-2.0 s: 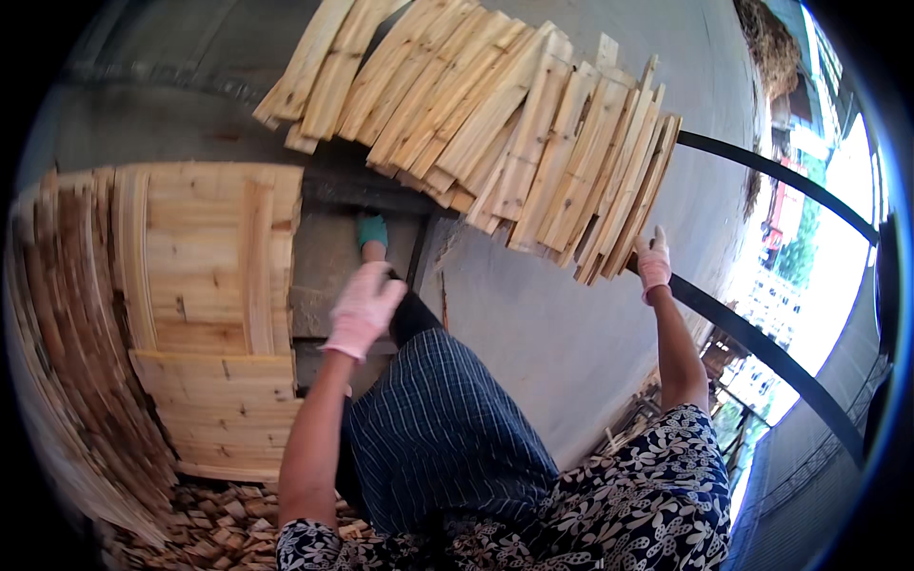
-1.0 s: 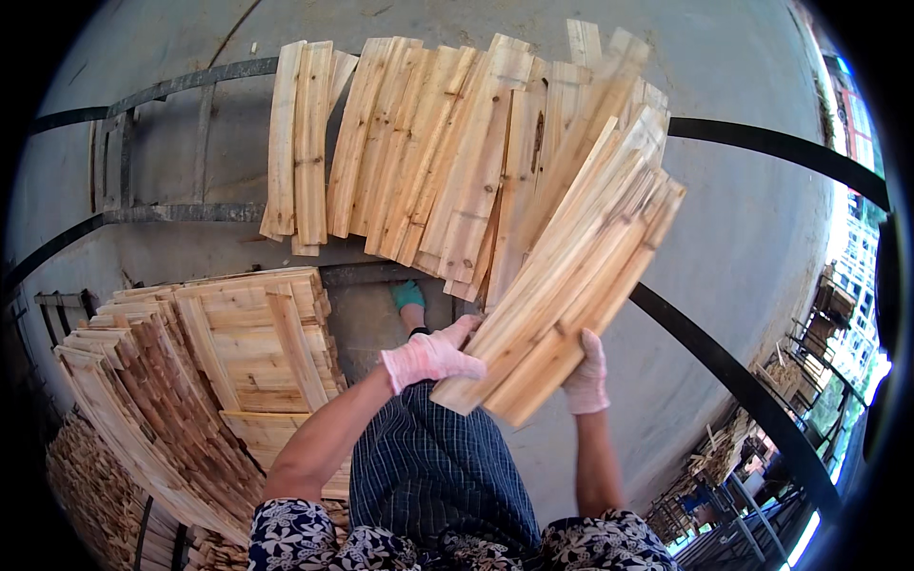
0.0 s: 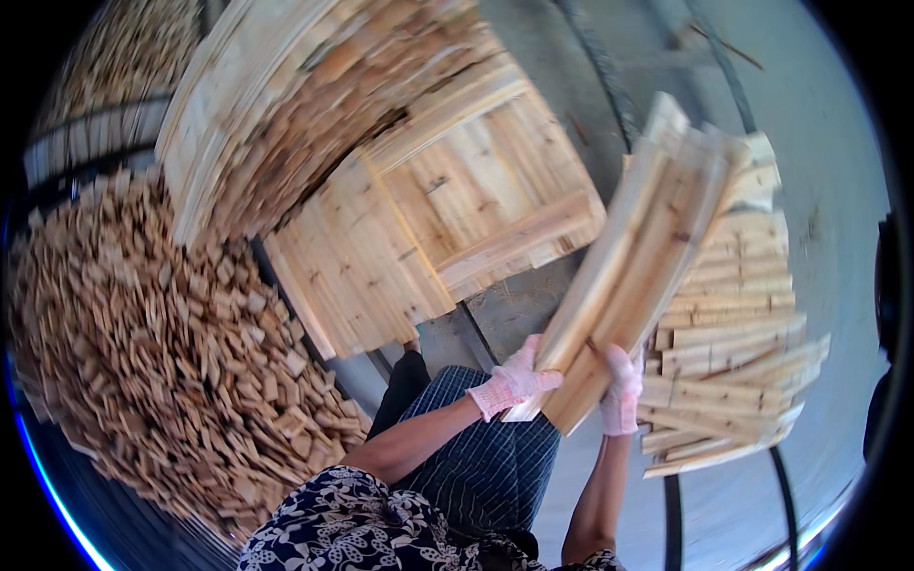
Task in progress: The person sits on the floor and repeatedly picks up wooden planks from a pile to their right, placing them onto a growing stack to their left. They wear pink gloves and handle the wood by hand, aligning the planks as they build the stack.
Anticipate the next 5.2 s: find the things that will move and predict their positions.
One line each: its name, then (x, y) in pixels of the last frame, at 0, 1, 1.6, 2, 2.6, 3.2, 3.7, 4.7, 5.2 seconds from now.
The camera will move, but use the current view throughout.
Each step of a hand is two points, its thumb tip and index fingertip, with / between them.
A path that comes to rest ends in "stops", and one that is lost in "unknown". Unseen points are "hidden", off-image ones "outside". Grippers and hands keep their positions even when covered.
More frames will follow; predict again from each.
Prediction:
bundle of wooden planks: (636, 264) (505, 174) (478, 195) (478, 185) (399, 285) (329, 240) (311, 221) stops
small bunch of wooden planks: hidden (331, 288) (330, 281) (327, 284) (330, 299) (295, 344) (340, 375) (331, 357) (307, 362)
left hand: (559, 376)/(546, 342) (380, 294)/(360, 293) (386, 299)/(368, 297) (387, 296)/(368, 296) (382, 289)/(395, 287) (368, 338)/(376, 326) (395, 378)/(409, 371) (386, 355)/(394, 349) (367, 364)/(379, 346)
right hand: (615, 349)/(622, 323) (486, 214)/(495, 168) (468, 237)/(477, 185) (454, 212)/(471, 166) (388, 319)/(408, 272) (351, 258)/(320, 231) (326, 224)/(299, 216) (319, 237)/(292, 226) (404, 372)/(380, 347)

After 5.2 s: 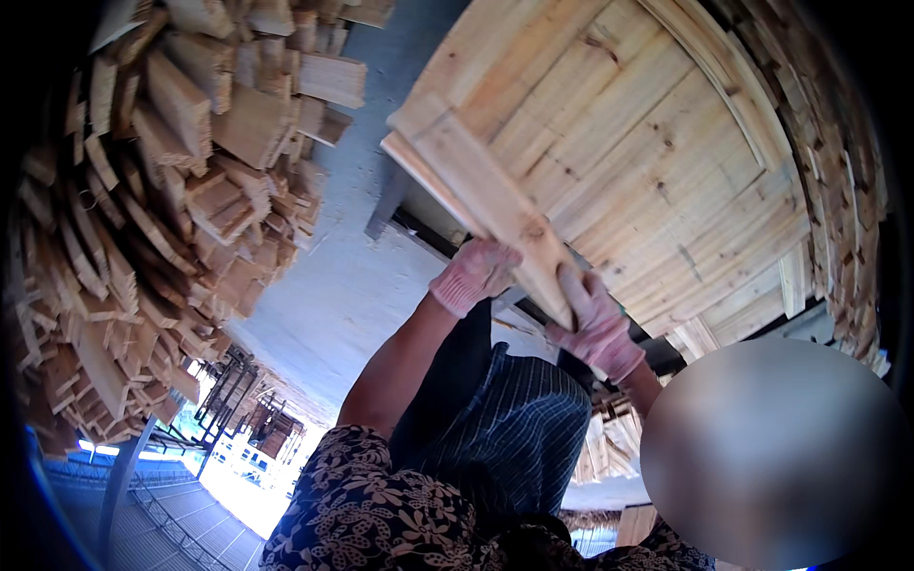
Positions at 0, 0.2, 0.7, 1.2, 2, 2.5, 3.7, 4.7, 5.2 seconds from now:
small bunch of wooden planks: (486, 207) (503, 151) (527, 175) (538, 169) (479, 136) stops
bundle of wooden planks: hidden hidden hidden (626, 463) (625, 475) (608, 480) (622, 497) (744, 447) (715, 252)
left hand: (509, 249)/(526, 224) (513, 213)/(500, 172) (495, 139)/(509, 128) (563, 216)/(599, 179) (584, 418)/(604, 402) (589, 445)/(605, 432) (620, 465)/(625, 428) (603, 400)/(584, 311) (519, 196)/(492, 153)
right hand: (554, 327)/(559, 265) (575, 242)/(565, 196) (572, 219)/(557, 192) (595, 392)/(606, 389) (582, 430)/(578, 427) (547, 453)/(526, 449) (570, 470)/(572, 447) (673, 414)/(663, 369) (667, 289)/(667, 261)

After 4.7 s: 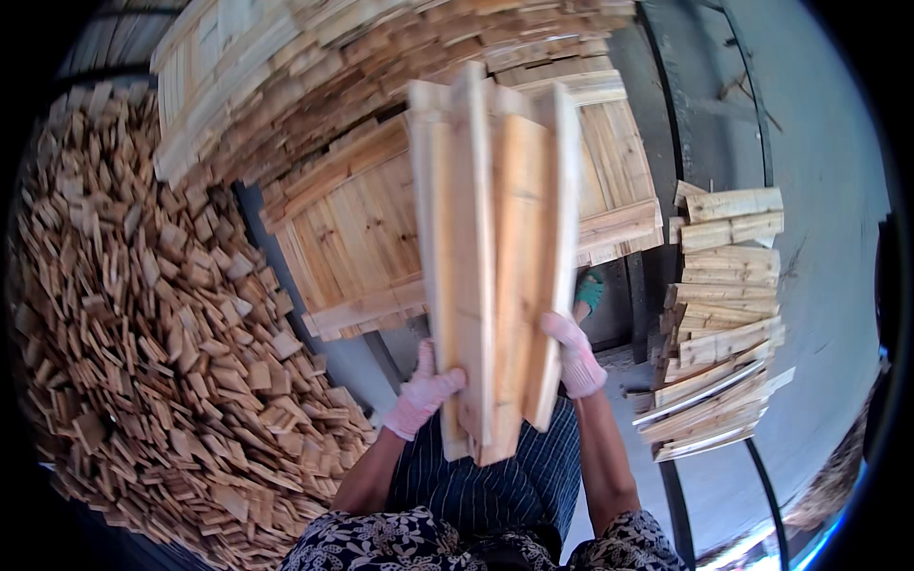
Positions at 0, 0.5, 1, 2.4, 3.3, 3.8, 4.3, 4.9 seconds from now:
bundle of wooden planks: (488, 264) (380, 243) (328, 260) (477, 182) (520, 214) (451, 229) (371, 234) (299, 290)
pale wooden plank: hidden (459, 219) (591, 172) stops
pale wooden plank: hidden hidden hidden hidden (544, 228) (614, 174) (564, 183) (541, 165)
left hand: (460, 370)/(430, 336) (391, 319)/(369, 314) (397, 366)/(369, 351) (501, 237)/(461, 236) (523, 226)/(518, 221) (503, 287)/(463, 272) (429, 271)/(375, 253) (385, 330)/(348, 314)
right hand: (547, 315)/(528, 299) (463, 265)/(468, 248) (597, 217)/(612, 182) (614, 94)/(588, 68) (534, 270)/(561, 214) (606, 171)/(627, 133) (558, 201)/(575, 152) (389, 240)/(404, 190)

